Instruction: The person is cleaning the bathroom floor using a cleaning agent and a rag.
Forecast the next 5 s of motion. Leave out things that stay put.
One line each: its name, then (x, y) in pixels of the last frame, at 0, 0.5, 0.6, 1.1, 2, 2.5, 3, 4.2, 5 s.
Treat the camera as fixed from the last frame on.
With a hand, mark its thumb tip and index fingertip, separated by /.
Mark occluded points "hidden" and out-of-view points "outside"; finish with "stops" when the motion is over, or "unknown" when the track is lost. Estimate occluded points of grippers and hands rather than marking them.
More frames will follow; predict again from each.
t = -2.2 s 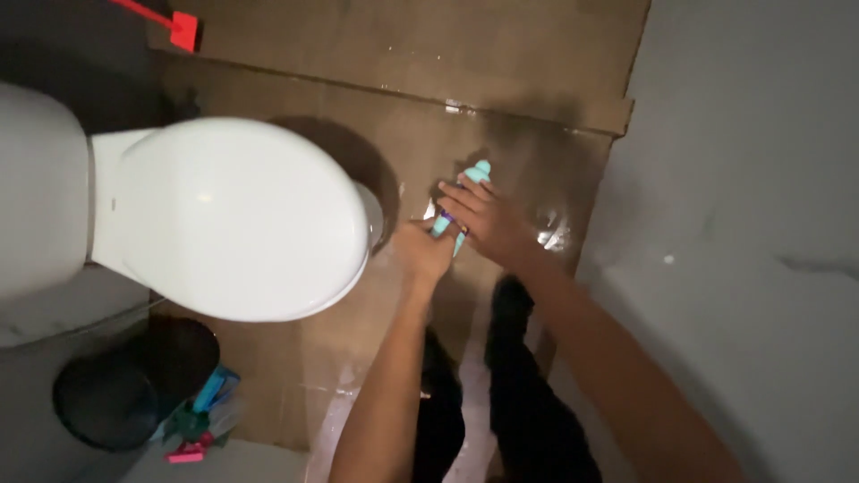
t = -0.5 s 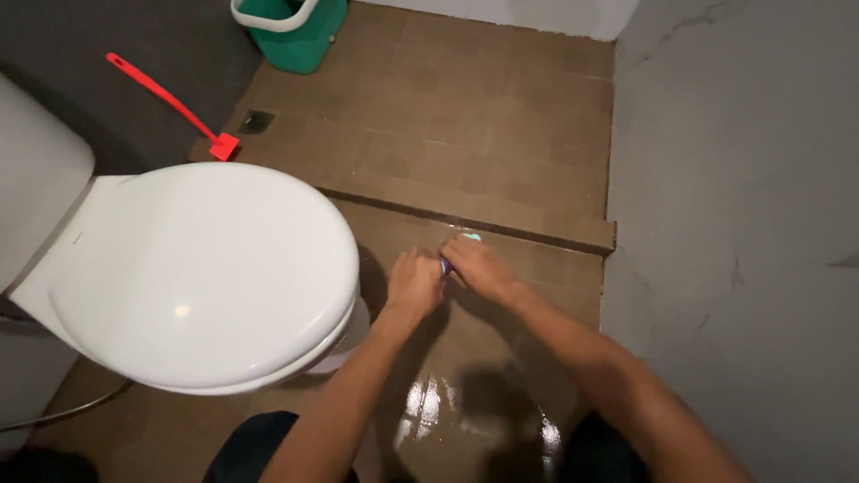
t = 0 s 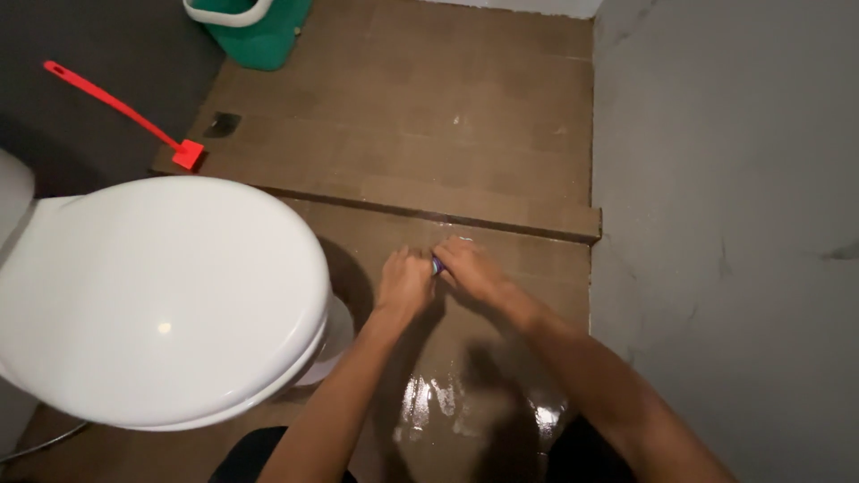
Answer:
turquoise cleaner bottle with purple label: (440, 263) (476, 261) (486, 262) (515, 262) (452, 265) (408, 274) (377, 272) (432, 261) (487, 270)
left hand: (426, 279)/(424, 268) (467, 273)/(465, 260) (477, 273)/(475, 258) (505, 273)/(501, 260) (438, 280)/(437, 274) (400, 295)/(397, 288) (381, 298)/(376, 300) (422, 282)/(422, 279) (473, 275)/(473, 265)
right hand: (443, 274)/(437, 253) (481, 271)/(476, 250) (491, 270)/(487, 249) (517, 272)/(517, 255) (452, 275)/(443, 254) (414, 283)/(399, 268) (386, 288)/(368, 278) (434, 274)/(425, 262) (485, 270)/(479, 252)

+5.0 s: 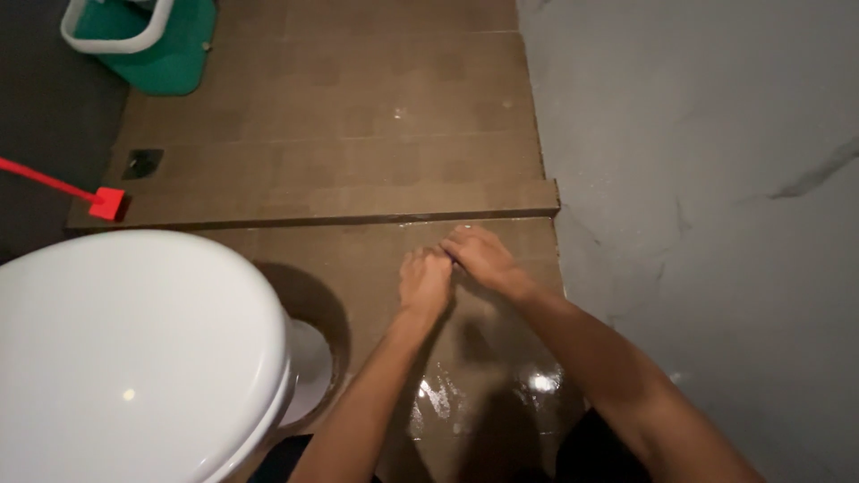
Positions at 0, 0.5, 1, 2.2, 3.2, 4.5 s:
turquoise cleaner bottle with purple label: (454, 262) (473, 251) (474, 264) (460, 263) (396, 285) (359, 216)
left hand: (441, 270)/(439, 260) (460, 259)/(461, 260) (462, 275)/(462, 271) (453, 275)/(450, 272) (386, 293)/(387, 298) (371, 242)/(349, 227)
right hand: (452, 263)/(443, 246) (473, 256)/(466, 240) (473, 268)/(465, 248) (464, 265)/(455, 250) (400, 284)/(382, 274) (381, 228)/(397, 182)

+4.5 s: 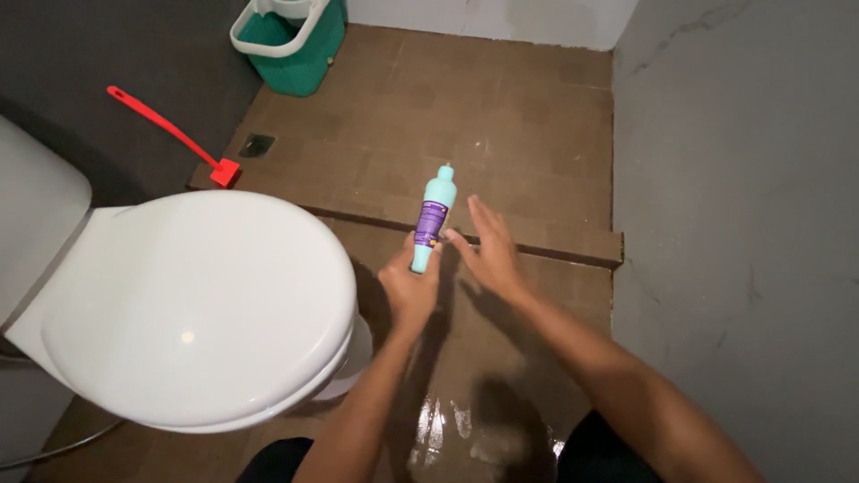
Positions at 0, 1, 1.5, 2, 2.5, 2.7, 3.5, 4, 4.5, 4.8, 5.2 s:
turquoise cleaner bottle with purple label: (432, 221) (504, 257) (514, 258) (503, 261) (478, 258) (467, 255) (423, 246) (429, 256) (438, 257) (452, 283) (472, 275)
left hand: (438, 247)/(422, 229) (507, 311)/(495, 254) (512, 312)/(505, 259) (507, 315)/(498, 258) (473, 290)/(471, 253) (465, 293)/(458, 253) (425, 284)/(416, 243) (430, 298)/(420, 256) (441, 305)/(431, 261) (447, 320)/(442, 279) (467, 319)/(464, 277)
right hand: (447, 237)/(470, 199) (515, 271)/(512, 245) (521, 272)/(524, 242) (509, 273)/(512, 260) (483, 266)/(486, 259) (474, 266)/(475, 257) (430, 257)/(430, 244) (436, 267)/(436, 257) (446, 268)/(447, 257) (458, 288)/(460, 280) (481, 286)/(483, 282)

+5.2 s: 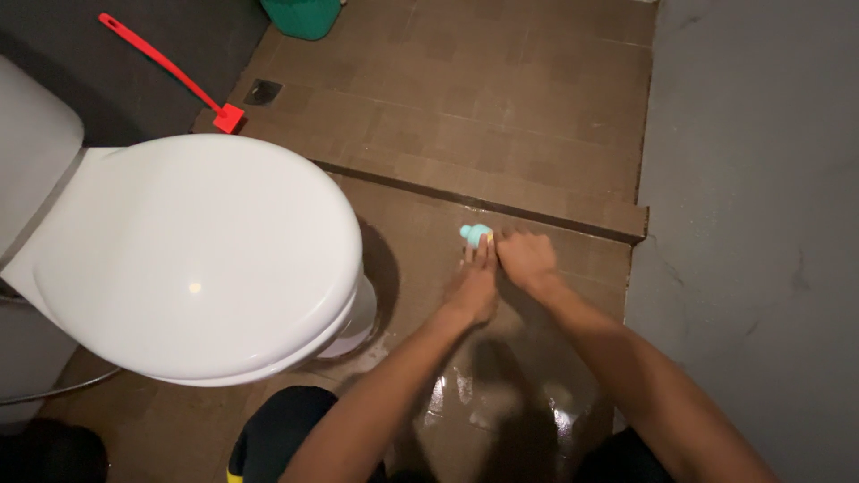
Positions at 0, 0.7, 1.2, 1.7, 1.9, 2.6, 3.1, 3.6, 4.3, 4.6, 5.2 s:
turquoise cleaner bottle with purple label: (497, 241) (532, 226) (565, 232) (590, 242) (597, 252) (616, 253) (632, 256) (653, 252) (671, 257) (684, 255) (687, 266)
left hand: (489, 287)/(488, 242) (520, 275)/(526, 225) (546, 276)/(559, 232) (573, 295)/(583, 241) (577, 297)/(595, 246) (593, 285)/(610, 251) (615, 289)/(630, 249) (627, 292)/(650, 246) (637, 303)/(667, 253) (643, 303)/(674, 253) (644, 305)/(685, 253)
right hand: (504, 253)/(507, 249) (534, 237)/(540, 228) (567, 245)/(574, 241) (595, 257)/(599, 257) (604, 265)/(610, 264) (622, 266)/(626, 265) (636, 267)/(640, 268) (653, 257)/(659, 257) (664, 265)/(673, 265) (677, 259)/(688, 261) (675, 259)/(686, 265)

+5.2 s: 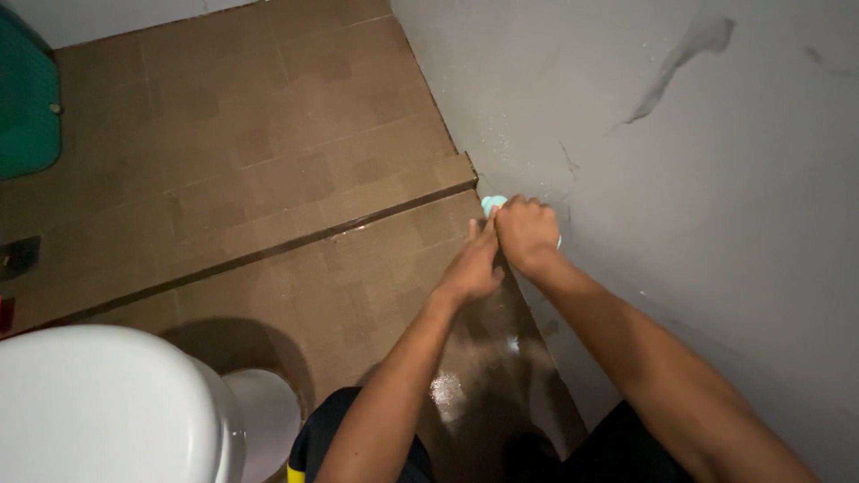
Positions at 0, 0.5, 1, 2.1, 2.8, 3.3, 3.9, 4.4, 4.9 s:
turquoise cleaner bottle with purple label: (514, 219) (511, 215) (488, 238) (396, 254) (387, 274) (385, 277) (400, 272) (404, 291) (387, 283)
left hand: (502, 272)/(504, 210) (502, 269)/(501, 212) (493, 281)/(483, 236) (402, 276)/(385, 257) (391, 298)/(374, 275) (382, 294)/(378, 269) (394, 285)/(390, 262) (400, 294)/(396, 280) (385, 291)/(381, 280)
right hand: (502, 218)/(514, 216) (503, 215)/(513, 214) (494, 241)/(501, 241) (410, 269)/(406, 253) (399, 280)/(385, 265) (397, 279)/(383, 265) (408, 279)/(403, 270) (413, 292)/(405, 282) (398, 292)/(391, 282)

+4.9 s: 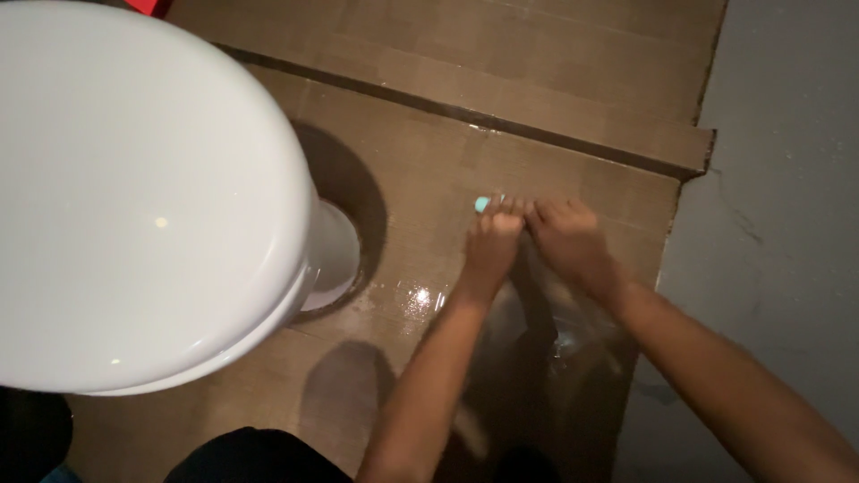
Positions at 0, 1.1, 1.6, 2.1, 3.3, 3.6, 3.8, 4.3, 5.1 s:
turquoise cleaner bottle with purple label: (523, 216) (533, 215) (565, 218) (532, 204) (537, 222) (572, 225) (579, 242) (609, 233) (656, 247)
left hand: (512, 223)/(515, 208) (522, 221)/(530, 205) (552, 224)/(564, 209) (521, 210)/(533, 194) (529, 229)/(529, 226) (563, 229)/(562, 229) (570, 240)/(569, 241) (599, 239)/(599, 240) (652, 244)/(658, 232)
right hand: (532, 233)/(531, 218) (538, 231)/(542, 216) (569, 240)/(573, 227) (539, 228)/(542, 206) (549, 242)/(550, 222) (579, 253)/(584, 237) (591, 265)/(590, 242) (622, 266)/(622, 246) (672, 272)/(679, 256)

